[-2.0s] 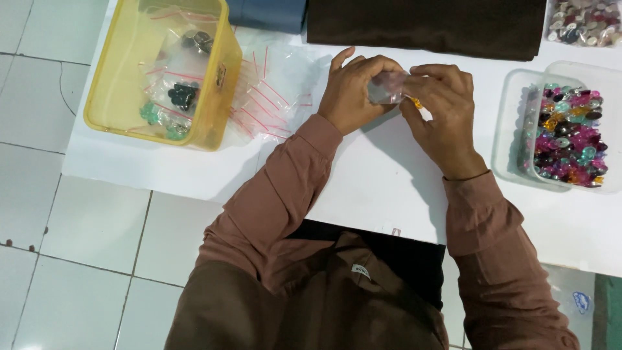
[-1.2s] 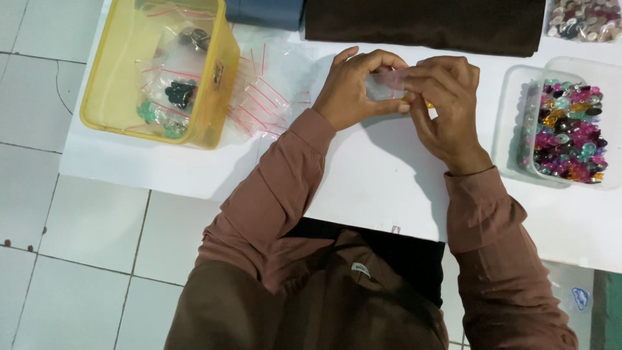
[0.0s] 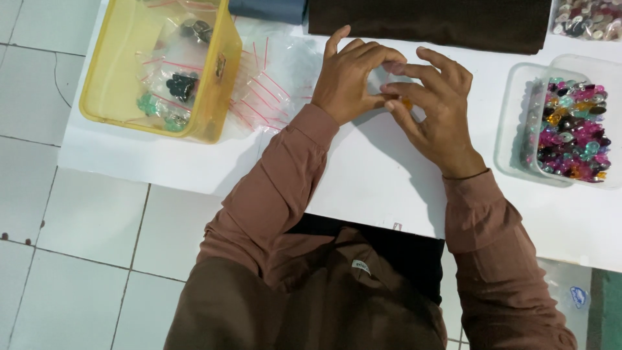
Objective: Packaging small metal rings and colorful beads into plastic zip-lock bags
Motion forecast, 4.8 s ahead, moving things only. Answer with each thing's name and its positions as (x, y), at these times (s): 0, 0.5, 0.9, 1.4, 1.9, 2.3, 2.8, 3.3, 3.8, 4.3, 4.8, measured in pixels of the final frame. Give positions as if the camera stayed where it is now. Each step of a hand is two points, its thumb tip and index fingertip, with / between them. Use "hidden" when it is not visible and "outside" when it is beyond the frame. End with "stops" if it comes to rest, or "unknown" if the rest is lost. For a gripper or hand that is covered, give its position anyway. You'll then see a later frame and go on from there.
small clear zip-lock bag: (382, 78) (372, 61) (380, 74) (393, 83) (387, 81) (368, 52) (368, 54) (370, 59) (373, 67) (372, 62) (375, 76)
bunch of orange beads: (407, 103) (407, 103) (407, 103) (407, 103) (407, 103) (407, 103) hidden hidden hidden hidden (351, 98)
left hand: (398, 93)/(399, 67) (398, 73)/(385, 50) (402, 85)/(393, 67) (416, 98)/(406, 78) (411, 93)/(400, 75) (393, 61)/(383, 44) (391, 61)/(382, 44) (394, 68)/(385, 51) (398, 75)/(388, 58) (398, 71)/(383, 57) (382, 50)/(408, 40)
right hand: (386, 97)/(386, 87) (397, 105)/(392, 79) (401, 101)/(397, 93) (414, 67)/(412, 60) (409, 73)/(385, 74) (398, 104)/(431, 61) (390, 95)/(382, 71) (411, 89)/(399, 83) (379, 44)/(363, 43) (382, 53)/(368, 47) (396, 50)/(403, 21)

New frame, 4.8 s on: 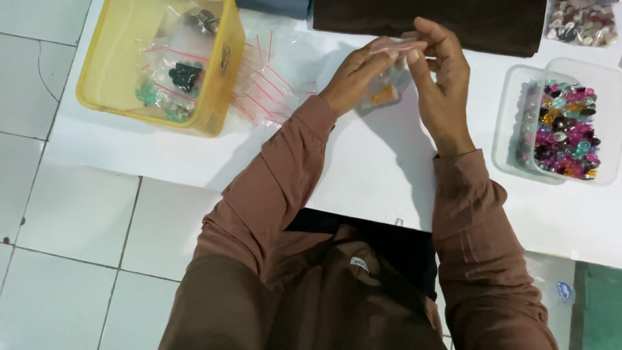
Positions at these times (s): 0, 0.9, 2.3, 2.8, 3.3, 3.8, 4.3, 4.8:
small clear zip-lock bag: (387, 76) (403, 65) (418, 54) (420, 44) (412, 39) (398, 45) (390, 73) (398, 74)
bunch of orange beads: (383, 95) (400, 84) (403, 76) (401, 60) (393, 39) (380, 30) (395, 59) (405, 61)
left hand: (395, 51)/(419, 42) (400, 50)/(402, 44) (412, 83)/(413, 65) (408, 68)/(409, 45) (387, 37)/(389, 28) (375, 33)/(370, 21) (392, 49)/(397, 27) (398, 53)/(398, 30)
right hand: (412, 51)/(418, 22) (417, 48)/(415, 45) (456, 33)/(446, 46) (460, 32)/(454, 41) (445, 38)/(445, 40) (405, 66)/(415, 54) (406, 55)/(403, 56) (425, 44)/(415, 49)

